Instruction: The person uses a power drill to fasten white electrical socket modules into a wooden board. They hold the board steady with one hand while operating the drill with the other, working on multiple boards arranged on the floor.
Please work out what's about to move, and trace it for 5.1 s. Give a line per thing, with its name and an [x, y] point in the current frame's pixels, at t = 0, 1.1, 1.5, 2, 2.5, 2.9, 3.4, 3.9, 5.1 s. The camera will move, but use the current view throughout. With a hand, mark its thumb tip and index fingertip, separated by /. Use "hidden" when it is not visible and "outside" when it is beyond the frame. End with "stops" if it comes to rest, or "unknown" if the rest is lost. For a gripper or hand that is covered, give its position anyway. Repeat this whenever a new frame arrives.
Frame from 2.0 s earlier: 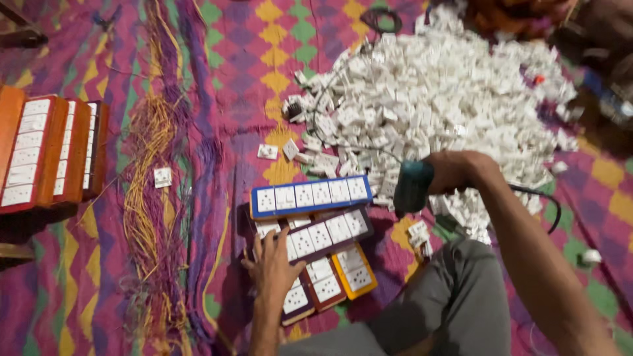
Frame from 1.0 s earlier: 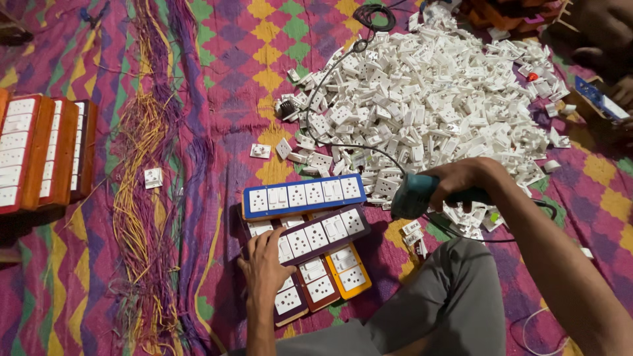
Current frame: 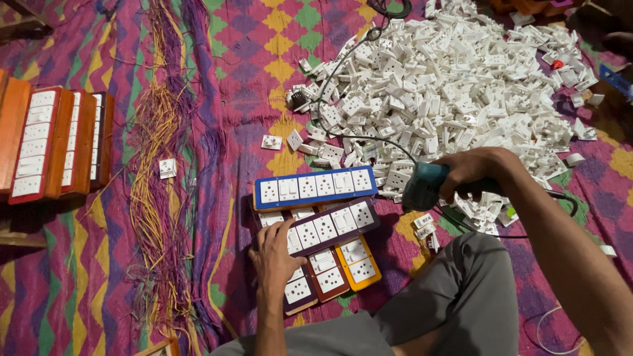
teal corded power drill: [431, 185] [433, 186] [434, 180] [433, 177] stops
right hand: [443, 200]/[427, 185] [449, 205]/[433, 190] [446, 199]/[433, 179] [441, 190]/[433, 179] [442, 185]/[432, 175] [441, 186]/[437, 177] [448, 185]/[446, 178] [442, 183]/[439, 173] [442, 185]/[433, 171]

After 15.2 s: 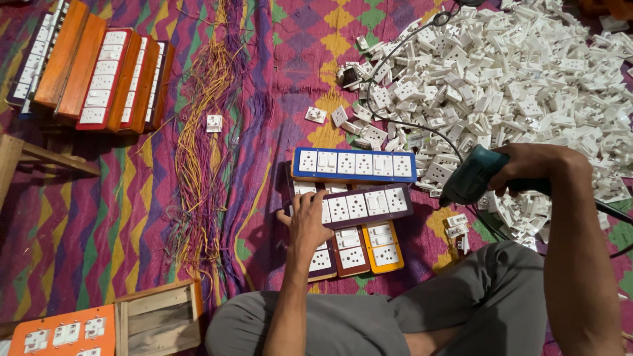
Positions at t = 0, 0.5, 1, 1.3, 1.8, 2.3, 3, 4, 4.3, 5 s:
left hand: [330, 235]/[324, 194] [323, 231]/[326, 191] [320, 233]/[323, 192] [326, 235]/[323, 194] [319, 228]/[322, 194] [326, 233]/[325, 194] stops

